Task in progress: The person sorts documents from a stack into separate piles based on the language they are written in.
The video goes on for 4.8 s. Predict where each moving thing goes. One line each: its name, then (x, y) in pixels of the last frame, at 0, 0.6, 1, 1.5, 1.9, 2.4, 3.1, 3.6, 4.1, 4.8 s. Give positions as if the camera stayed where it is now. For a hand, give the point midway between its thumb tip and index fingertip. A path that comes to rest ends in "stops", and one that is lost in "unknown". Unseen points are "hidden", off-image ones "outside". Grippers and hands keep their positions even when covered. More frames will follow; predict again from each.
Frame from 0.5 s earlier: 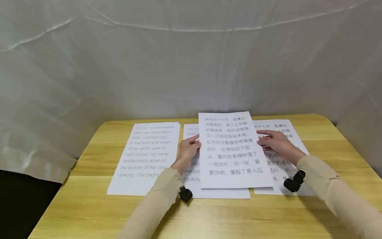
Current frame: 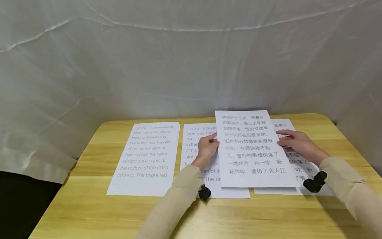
white sheet with Chinese text: (250, 146) (272, 150) (278, 153) stops
left hand: (219, 138) (239, 140) (246, 144) (248, 148) (248, 144) (242, 139) (215, 137) (194, 139) (187, 144) (185, 147)
right hand: (277, 138) (298, 140) (304, 143) (307, 141) (308, 141) (315, 142) (285, 137) (261, 135) (244, 138) (242, 145)

